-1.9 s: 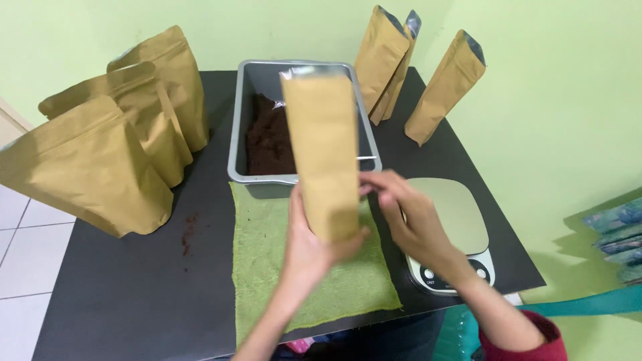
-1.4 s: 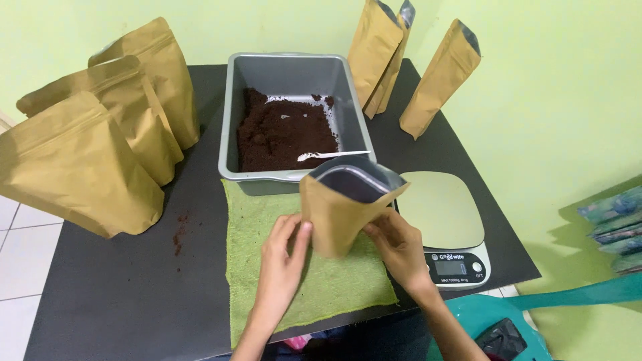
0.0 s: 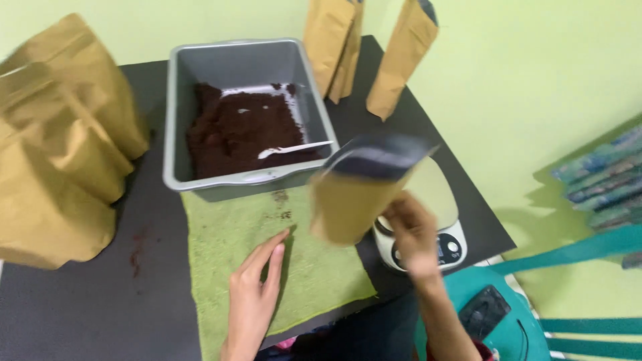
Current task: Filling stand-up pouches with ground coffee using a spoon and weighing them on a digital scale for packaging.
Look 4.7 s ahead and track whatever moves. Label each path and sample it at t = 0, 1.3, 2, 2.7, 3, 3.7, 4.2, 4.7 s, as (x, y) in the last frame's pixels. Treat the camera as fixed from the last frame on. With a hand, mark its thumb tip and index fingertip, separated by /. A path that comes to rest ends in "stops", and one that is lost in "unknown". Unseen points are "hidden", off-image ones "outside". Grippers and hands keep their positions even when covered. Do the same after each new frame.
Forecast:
kraft paper stand-up pouch: (361, 193) (441, 144) (441, 144) (370, 183) (289, 211) (290, 238) (298, 262) (287, 228)
left hand: (282, 252)/(287, 233) (292, 254)/(292, 235) (264, 257)/(264, 254) (276, 269)/(264, 229) (252, 254)/(240, 224) (293, 284)/(274, 232) (280, 271)/(279, 249) (259, 248)/(236, 289)
right hand: (384, 210)/(379, 200) (337, 271)/(332, 269) (383, 263)/(372, 256) (387, 202)/(396, 200) (314, 235)/(312, 230) (291, 281)/(307, 212) (293, 269)/(291, 242) (293, 268)/(292, 251)

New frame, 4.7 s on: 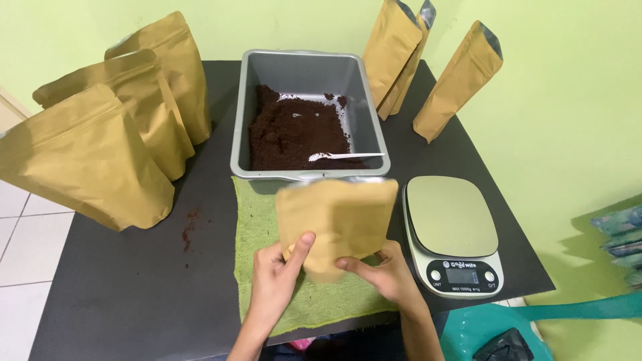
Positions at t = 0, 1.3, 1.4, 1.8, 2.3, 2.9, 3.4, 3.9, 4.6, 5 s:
kraft paper stand-up pouch: (336, 226) (340, 254) (342, 253) (340, 256) (341, 259) (339, 247) (342, 253) (347, 252) (343, 254) (341, 256)
left hand: (310, 239)/(284, 273) (334, 280)/(325, 229) (322, 265)/(297, 278) (317, 272)/(313, 231) (315, 258)/(320, 253) (328, 265)/(327, 249) (339, 245)/(339, 234) (346, 241)/(347, 229) (294, 246)/(300, 223) (294, 245)/(301, 245)
right hand: (337, 263)/(336, 248) (338, 266)/(337, 237) (342, 260)/(340, 257) (343, 262)/(341, 235) (360, 253)/(355, 240) (367, 241)/(367, 231) (362, 242)/(370, 218) (363, 239)/(380, 228) (391, 247)/(389, 227) (390, 237)/(390, 237)

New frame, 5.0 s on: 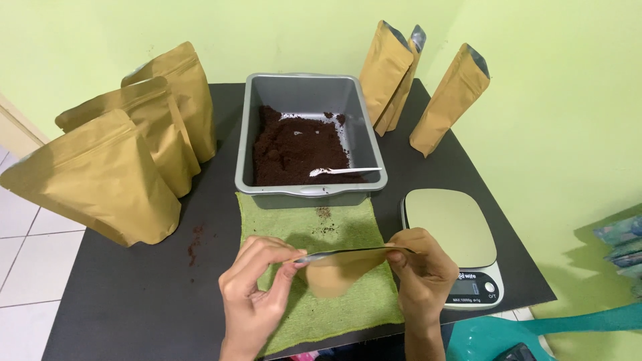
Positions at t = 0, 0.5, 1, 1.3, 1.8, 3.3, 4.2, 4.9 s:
kraft paper stand-up pouch: (343, 269) (348, 263) (171, 246) (112, 224) (123, 245) stops
kraft paper stand-up pouch: (450, 99) (450, 99) (450, 99) (450, 99) (450, 99) (266, 284) (334, 296) (339, 288)
white plastic spoon: (342, 170) (342, 170) (342, 170) (342, 170) (342, 170) (342, 170) (284, 172) (294, 120)
left hand: (298, 257)/(305, 257) (335, 255)/(340, 242) (135, 235)/(103, 242) (79, 208)/(52, 210) (228, 287)/(212, 275) (260, 258)/(271, 251) (297, 276)/(311, 254) (314, 265)/(317, 253)
right hand: (390, 249)/(390, 249) (367, 250)/(391, 236) (408, 244)/(412, 214) (422, 258)/(415, 232) (514, 201)/(527, 175) (374, 271)/(369, 233) (301, 161)/(300, 167) (310, 115)/(311, 120)

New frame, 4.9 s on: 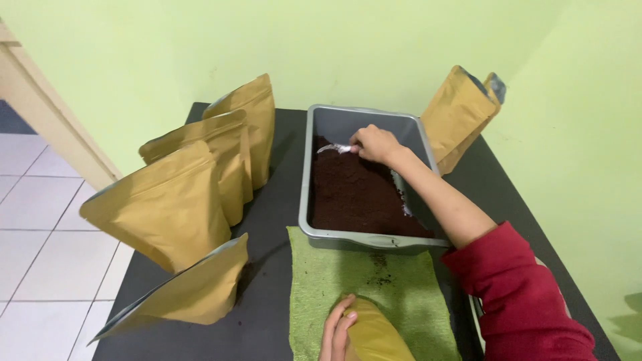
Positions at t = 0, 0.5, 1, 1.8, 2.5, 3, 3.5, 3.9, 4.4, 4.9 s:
kraft paper stand-up pouch: (375, 336) (373, 345) (363, 340) (353, 339) (353, 342) (374, 345) (372, 347) (367, 341) (367, 344) (360, 344)
white plastic spoon: (341, 149) (375, 174) (360, 157) (383, 150) (392, 164) (377, 217) (364, 163) (369, 182) (382, 184) (356, 185)
left hand: (356, 311)/(355, 295) (341, 327)/(356, 302) (337, 315)/(347, 297) (333, 303)/(340, 291) (332, 302)/(339, 291) (346, 333)/(352, 299) (348, 338)/(352, 302) (350, 336)/(347, 297) (348, 337)/(347, 298) (334, 306)/(344, 289)
right hand: (360, 147)/(360, 151) (408, 167)/(393, 169) (382, 146)/(382, 154) (397, 149)/(400, 151) (407, 171)/(406, 176) (377, 214)/(381, 223) (382, 163)/(389, 169) (373, 175)/(381, 173) (381, 182)/(385, 180) (354, 182)/(363, 183)

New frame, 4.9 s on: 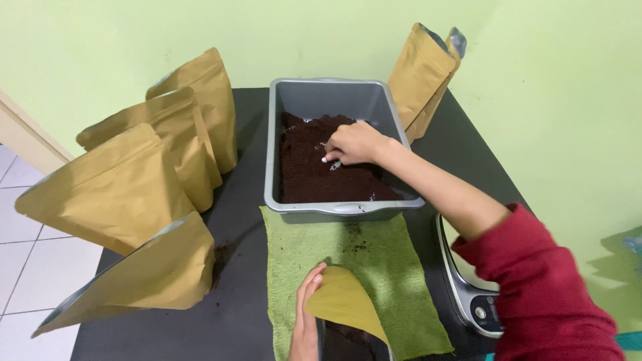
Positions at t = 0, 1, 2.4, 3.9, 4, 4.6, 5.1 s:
white plastic spoon: (331, 160) (330, 168) (305, 102) (313, 184) (306, 189) (307, 174) (326, 132)
left hand: (316, 280)/(327, 263) (318, 302)/(323, 271) (315, 289)/(329, 269) (318, 297)/(323, 271) (313, 280)/(325, 266) (318, 305)/(326, 276) (312, 292)/(328, 270)
right hand: (328, 157)/(337, 157) (331, 164)/(340, 164) (325, 108)/(327, 112) (329, 164)/(335, 172) (317, 175)/(320, 182) (318, 156)/(326, 159) (344, 126)/(342, 128)

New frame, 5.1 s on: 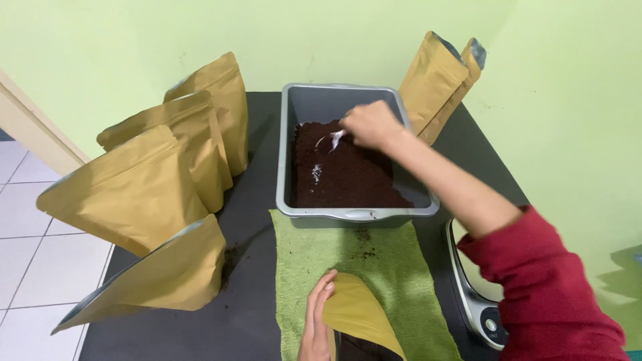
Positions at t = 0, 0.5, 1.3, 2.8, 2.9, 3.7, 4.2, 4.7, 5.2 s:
white plastic spoon: (337, 136) (369, 168) (348, 153) (358, 151) (340, 135) (342, 128) (368, 170) (371, 130) (375, 142)
left hand: (322, 296)/(338, 274) (334, 314)/(335, 281) (325, 289)/(336, 274) (336, 314)/(334, 277) (332, 303)/(336, 275) (322, 290)/(335, 273) (327, 279)/(334, 266) (330, 299)/(336, 272) (367, 346)/(330, 286)
right hand: (355, 131)/(353, 133) (374, 153)/(375, 158) (359, 144)/(359, 146) (363, 139)/(380, 147) (346, 129)/(359, 137) (350, 127)/(359, 132) (375, 163)/(382, 163) (387, 136)/(394, 137) (389, 149)/(394, 150)

